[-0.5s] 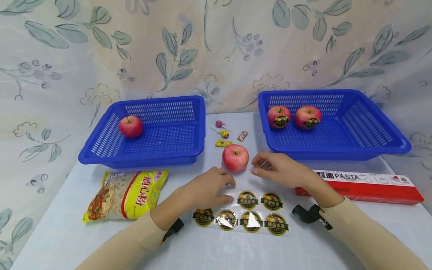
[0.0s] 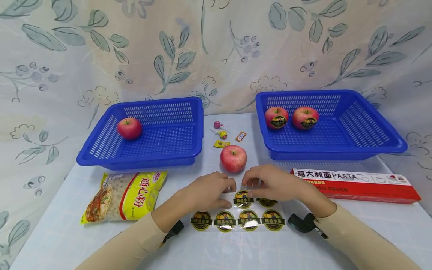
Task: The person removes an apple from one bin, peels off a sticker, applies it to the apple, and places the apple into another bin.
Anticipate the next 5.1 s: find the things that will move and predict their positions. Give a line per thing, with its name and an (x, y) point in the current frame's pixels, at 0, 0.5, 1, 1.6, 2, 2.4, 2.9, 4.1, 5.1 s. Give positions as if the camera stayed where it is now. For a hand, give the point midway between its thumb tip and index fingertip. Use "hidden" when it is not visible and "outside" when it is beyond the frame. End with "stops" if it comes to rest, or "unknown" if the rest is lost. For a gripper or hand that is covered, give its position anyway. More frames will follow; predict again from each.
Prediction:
red apple: (234, 159) (234, 159) (234, 159) (233, 158) (234, 157) (233, 156) (233, 156) (235, 157) (293, 134)
round black and gold sticker: (244, 200) (239, 197) (236, 189) (234, 170) (235, 168) (234, 167) (234, 167) (236, 165) (301, 145)
clear sticker backing sheet: (238, 211) (230, 213) stops
left hand: (233, 202) (227, 203) (230, 187) (228, 170) (229, 167) (227, 165) (228, 161) (228, 166) (265, 143)
right hand: (247, 193) (246, 192) (242, 184) (241, 167) (242, 165) (241, 161) (239, 157) (237, 159) (296, 137)

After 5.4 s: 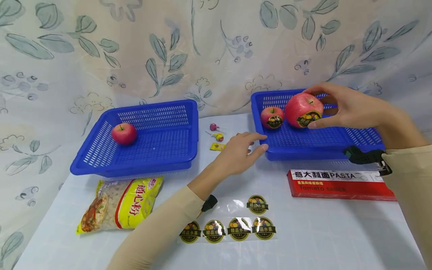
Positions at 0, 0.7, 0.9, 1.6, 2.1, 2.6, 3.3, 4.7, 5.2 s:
red apple: (304, 111) (329, 108) (328, 116) stops
red apple: (124, 134) (124, 134) (124, 134) (124, 134) (124, 134) (124, 134) (124, 134) hidden (142, 122)
round black and gold sticker: (308, 119) (331, 114) (330, 121) stops
left hand: (269, 143) (271, 144) (270, 143) (268, 143) (235, 140) (182, 120) (137, 107) unknown
right hand: (310, 110) (335, 107) (334, 113) (324, 99) (276, 112) (232, 143) (203, 152) (191, 152) (195, 148)

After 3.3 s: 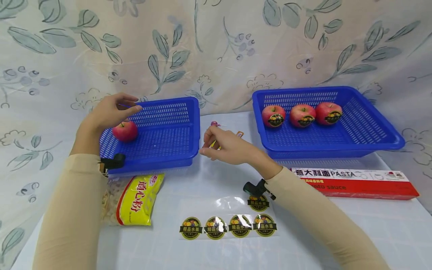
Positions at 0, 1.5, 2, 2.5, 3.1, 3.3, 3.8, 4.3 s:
red apple: (125, 130) hidden (144, 118) (186, 139) (221, 153) (229, 159) (234, 164) (235, 165)
right hand: (205, 149) (192, 149) (196, 145) (212, 145) (230, 155) (237, 159) (243, 165) (250, 167)

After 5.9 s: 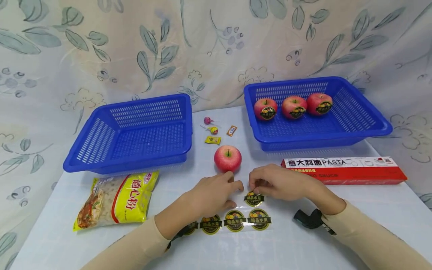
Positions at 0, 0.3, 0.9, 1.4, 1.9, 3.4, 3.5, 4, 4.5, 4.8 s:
red apple: (227, 159) (227, 159) (227, 159) (226, 159) (226, 158) (226, 158) (226, 158) (243, 159) (274, 114) (275, 113)
round black and gold sticker: (254, 198) (248, 190) (234, 179) (229, 171) (228, 169) (228, 167) (228, 166) (246, 169) (279, 122) (279, 118)
left hand: (240, 201) (236, 200) (227, 181) (221, 174) (221, 169) (220, 170) (219, 169) (229, 160) (258, 140) (260, 140)
right hand: (255, 192) (253, 186) (239, 176) (233, 167) (231, 163) (228, 159) (228, 160) (246, 157) (276, 116) (276, 113)

